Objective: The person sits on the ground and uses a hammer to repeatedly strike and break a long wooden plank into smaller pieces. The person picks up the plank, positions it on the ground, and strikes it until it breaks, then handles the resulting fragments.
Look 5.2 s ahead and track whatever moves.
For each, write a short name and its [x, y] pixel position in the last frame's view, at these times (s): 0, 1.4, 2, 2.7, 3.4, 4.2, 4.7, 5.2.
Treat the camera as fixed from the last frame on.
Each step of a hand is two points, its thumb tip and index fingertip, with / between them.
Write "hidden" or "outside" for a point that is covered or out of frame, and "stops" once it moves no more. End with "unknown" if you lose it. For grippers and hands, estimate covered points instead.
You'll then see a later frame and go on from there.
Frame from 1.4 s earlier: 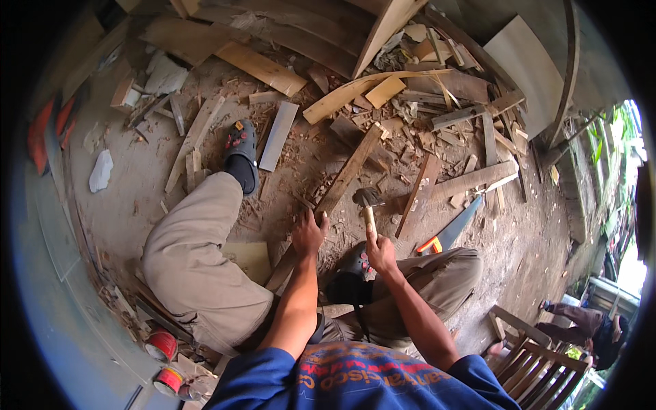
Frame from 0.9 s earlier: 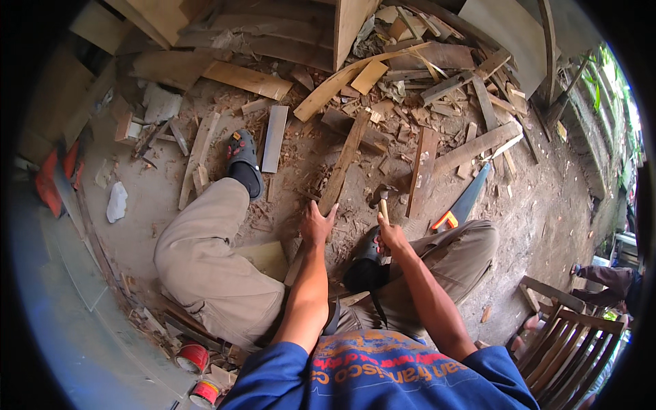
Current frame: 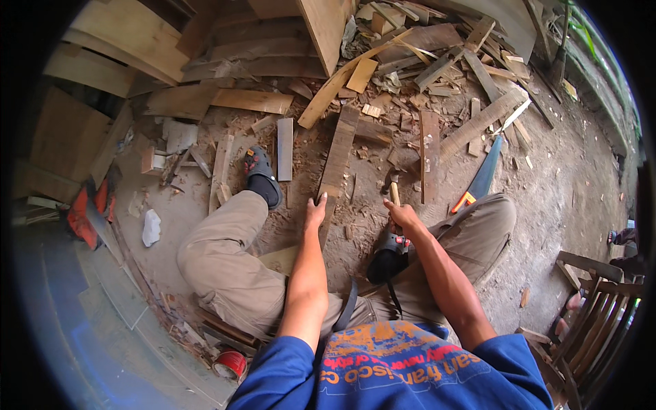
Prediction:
claw hammer with wooden handle: [395, 193] [381, 186] [376, 179] [400, 195] [400, 194] [398, 200] [405, 206] [398, 202]
long narrow wooden plank: [332, 179] [351, 187] [348, 187] [342, 183] [332, 174] [339, 179] [351, 185] [347, 183]
left hand: [326, 193]/[312, 198] [353, 209]/[334, 202] [349, 204]/[330, 198] [337, 201]/[332, 198] [319, 180]/[316, 184] [324, 183]/[333, 188] [336, 185]/[334, 189] [345, 194]/[337, 197]
right hand: [385, 200]/[391, 218] [381, 199]/[391, 218] [378, 191]/[388, 209] [396, 202]/[398, 231] [397, 199]/[398, 225] [391, 207]/[396, 228] [395, 214]/[402, 232] [390, 212]/[399, 229]

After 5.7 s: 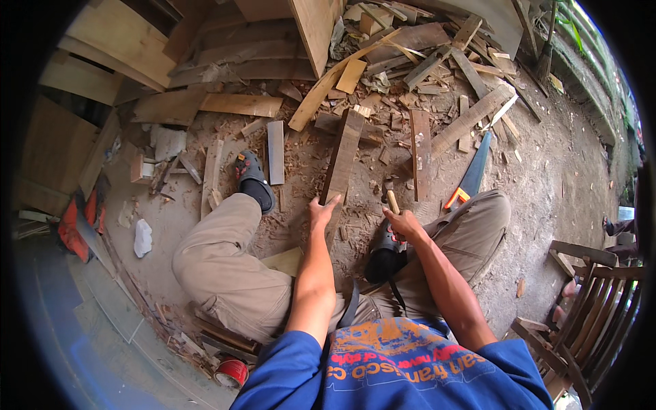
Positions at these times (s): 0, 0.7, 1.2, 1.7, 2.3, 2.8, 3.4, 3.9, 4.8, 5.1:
claw hammer with wooden handle: [393, 200] [387, 197] [359, 148] [363, 188] [384, 183] [364, 182] [390, 193] [384, 194] stops
long narrow wooden plank: [336, 184] [338, 187] [339, 196] [343, 190] [345, 182] [344, 188] [341, 183] [323, 180] [341, 186] [343, 187]
left hand: [341, 197]/[329, 199] [344, 205]/[324, 199] [346, 207]/[323, 199] [348, 204]/[326, 195] [349, 208]/[327, 197] [349, 209]/[326, 198] [347, 203]/[326, 197] [321, 196]/[305, 196] [337, 211]/[330, 204] [334, 208]/[330, 205]
right hand: [384, 208]/[395, 225] [380, 207]/[392, 225] [351, 178]/[361, 185] [367, 207]/[377, 208] [382, 206]/[391, 212] [369, 204]/[377, 209] [386, 211]/[391, 220] [381, 214]/[387, 218] stops

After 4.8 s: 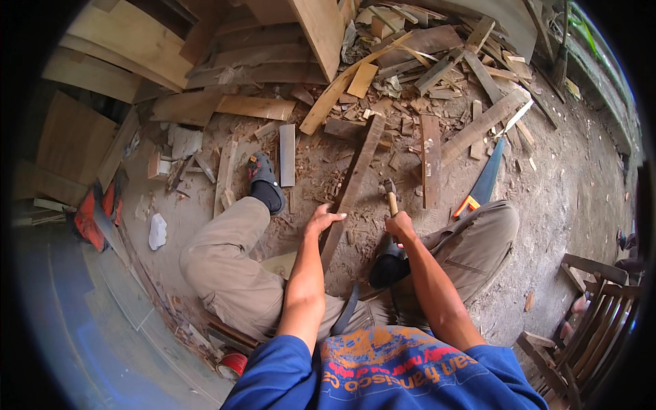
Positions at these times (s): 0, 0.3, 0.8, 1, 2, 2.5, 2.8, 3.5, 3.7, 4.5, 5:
long narrow wooden plank: [350, 191] [352, 191] [349, 188] [347, 189] [343, 203] [328, 185] [339, 178] [327, 181] [327, 177] [352, 163] [352, 186]
left hand: [345, 215]/[338, 207] [342, 212]/[339, 209] [353, 211]/[332, 199] [357, 216]/[330, 200] [342, 222]/[323, 212] [336, 185]/[312, 171] [349, 181]/[327, 169] [331, 216]/[311, 209] [330, 217]/[310, 213] [353, 205]/[330, 187] [341, 242]/[330, 242]

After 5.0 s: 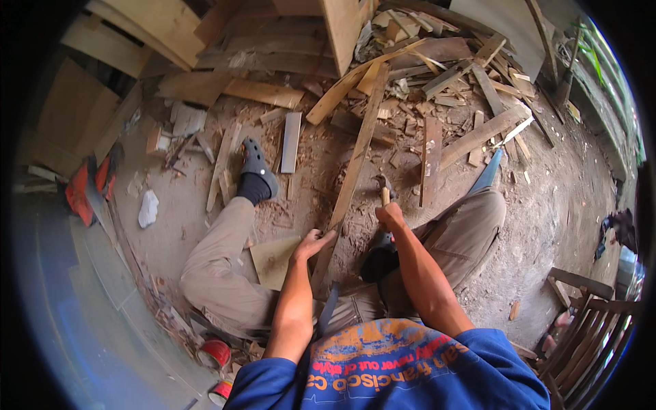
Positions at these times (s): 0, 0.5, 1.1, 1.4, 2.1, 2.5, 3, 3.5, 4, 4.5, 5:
claw hammer with wooden handle: [384, 194] [384, 195] [381, 187] [366, 196] [339, 191] [356, 219] [342, 188] [385, 192] [358, 189] [371, 191] [378, 195]
long narrow wooden plank: [351, 179] [353, 168] [355, 163] [353, 169] [353, 187] [354, 183] [352, 193] [357, 186] [354, 191] [359, 178] [364, 160]
left hand: [335, 233]/[323, 233] [338, 251]/[326, 240] [345, 231]/[335, 221] [347, 223]/[330, 207] [341, 232]/[326, 220] [341, 232]/[328, 220] [341, 232]/[328, 221] [341, 231]/[331, 222] [341, 233]/[329, 221] [341, 232]/[331, 219] [343, 227]/[325, 211]
right hand: [380, 211]/[384, 213] [382, 212]/[388, 213] [372, 201]/[382, 215] [363, 218]/[371, 223] [338, 212]/[344, 210] [369, 232]/[379, 230] [350, 210]/[356, 207] [388, 213]/[400, 216] [352, 209]/[356, 202] [372, 212]/[381, 214] [384, 218]/[391, 221]

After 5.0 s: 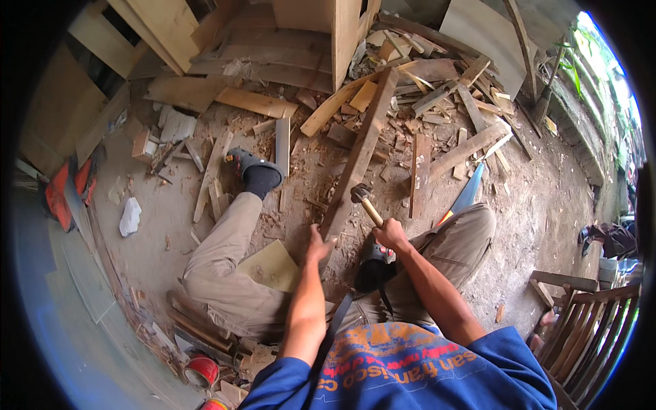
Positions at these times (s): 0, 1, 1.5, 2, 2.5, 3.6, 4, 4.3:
long narrow wooden plank: [353, 174] [328, 181] [326, 177] [326, 174] [327, 175] [329, 181] [324, 178] [324, 178]
left hand: [332, 239]/[313, 224] [323, 249]/[314, 232] [328, 236]/[306, 219] [319, 240]/[306, 222] [327, 239]/[310, 219] [327, 249]/[313, 236] [225, 184]/[214, 172] [235, 127]/[228, 105]
right hand: [375, 230]/[381, 232] [369, 226]/[375, 234] [368, 228]/[373, 234] [364, 231]/[370, 235] [360, 218]/[365, 230] [359, 217]/[362, 222] [358, 196]/[356, 197] [360, 198]/[360, 202]

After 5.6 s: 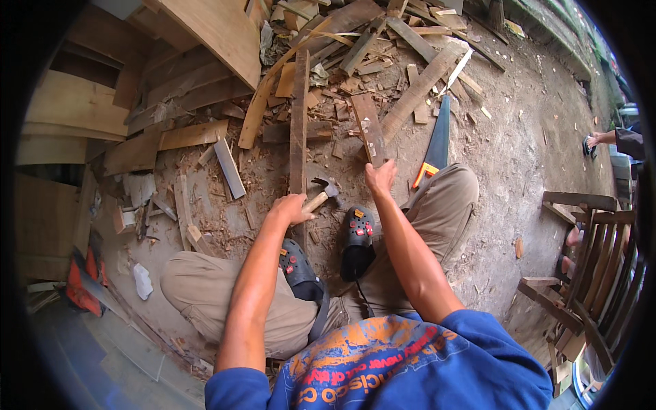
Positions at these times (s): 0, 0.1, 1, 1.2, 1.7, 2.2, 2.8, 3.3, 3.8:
claw hammer with wooden handle: [319, 199] [318, 203] [325, 219] [325, 219] [325, 219] [325, 219] [325, 219] [323, 217] [344, 176]
short reddish-brown board with white marks: [369, 130] [372, 133] [294, 123] [284, 124] [283, 115] [302, 117] stops
left hand: [314, 213]/[304, 198] [308, 219]/[299, 202] [310, 204]/[300, 204] [312, 209]/[303, 209] [310, 209]/[302, 210] [306, 209]/[299, 209] [294, 186]/[285, 183] [273, 185]/[266, 186] [284, 122]/[272, 129]
right hand: [364, 168]/[384, 162] [371, 171]/[397, 163] [330, 148]/[336, 125] [325, 132]/[325, 110] [333, 121]/[330, 99] [334, 157]/[332, 141] [348, 193]/[345, 189] [324, 227]/[323, 224] [338, 184]/[338, 175]

